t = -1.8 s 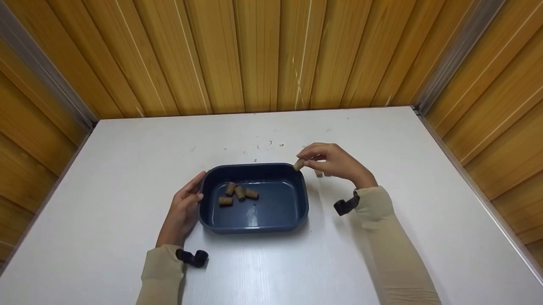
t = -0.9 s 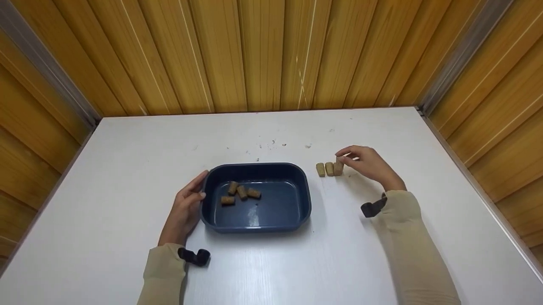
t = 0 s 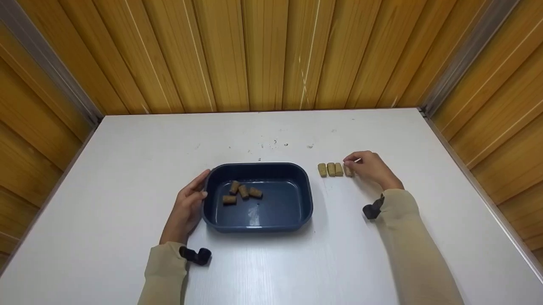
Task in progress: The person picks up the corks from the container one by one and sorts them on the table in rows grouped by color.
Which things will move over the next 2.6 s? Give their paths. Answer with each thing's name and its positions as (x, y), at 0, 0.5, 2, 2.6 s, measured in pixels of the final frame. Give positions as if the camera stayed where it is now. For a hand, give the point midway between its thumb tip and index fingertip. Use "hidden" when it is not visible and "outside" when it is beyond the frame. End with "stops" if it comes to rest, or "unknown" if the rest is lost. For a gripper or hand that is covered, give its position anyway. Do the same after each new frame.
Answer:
right hand: (349, 166) (350, 166) (333, 158) unknown

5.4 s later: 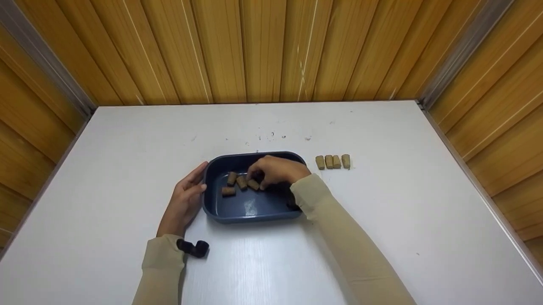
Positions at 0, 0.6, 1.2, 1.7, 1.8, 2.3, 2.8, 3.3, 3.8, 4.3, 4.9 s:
dark brown cork: (253, 184) (258, 178) (278, 163) (299, 157) (304, 157) (319, 168) (321, 175) stops
right hand: (259, 188) (263, 180) (283, 166) (305, 161) (311, 161) (325, 171) (328, 177) stops

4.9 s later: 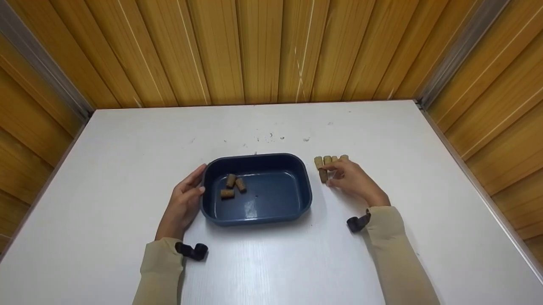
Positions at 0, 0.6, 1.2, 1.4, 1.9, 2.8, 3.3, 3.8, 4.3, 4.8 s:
right hand: (331, 179) (331, 177) (322, 163) (313, 160) (281, 159) (249, 178) (245, 186) (245, 190) (245, 189) (250, 184)

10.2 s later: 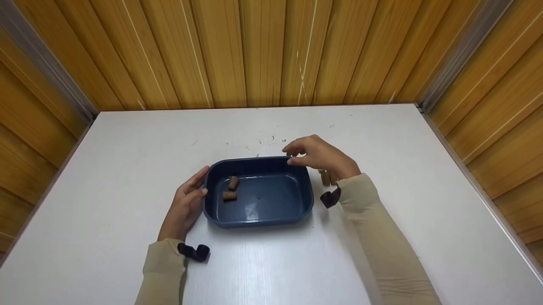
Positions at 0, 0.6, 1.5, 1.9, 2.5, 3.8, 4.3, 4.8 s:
dark brown cork: (233, 183) (233, 183) (233, 183) (233, 184) (233, 185) (245, 184) (254, 173) (276, 164)
right hand: (290, 160) (261, 171) (241, 183) (239, 187) (239, 190) (249, 189) (259, 177) (281, 168)

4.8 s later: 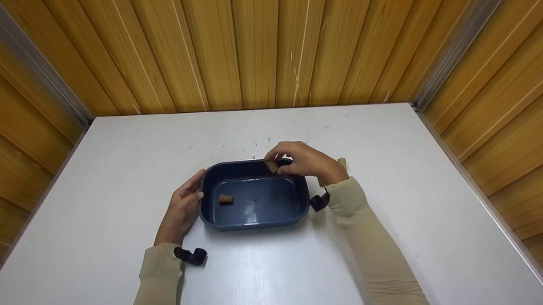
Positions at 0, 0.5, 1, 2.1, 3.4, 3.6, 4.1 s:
dark brown cork: (271, 166) (298, 164) (320, 170) (338, 178) stops
right hand: (277, 169) (304, 168) (326, 173) (345, 181) (342, 174) (338, 170) (310, 162)

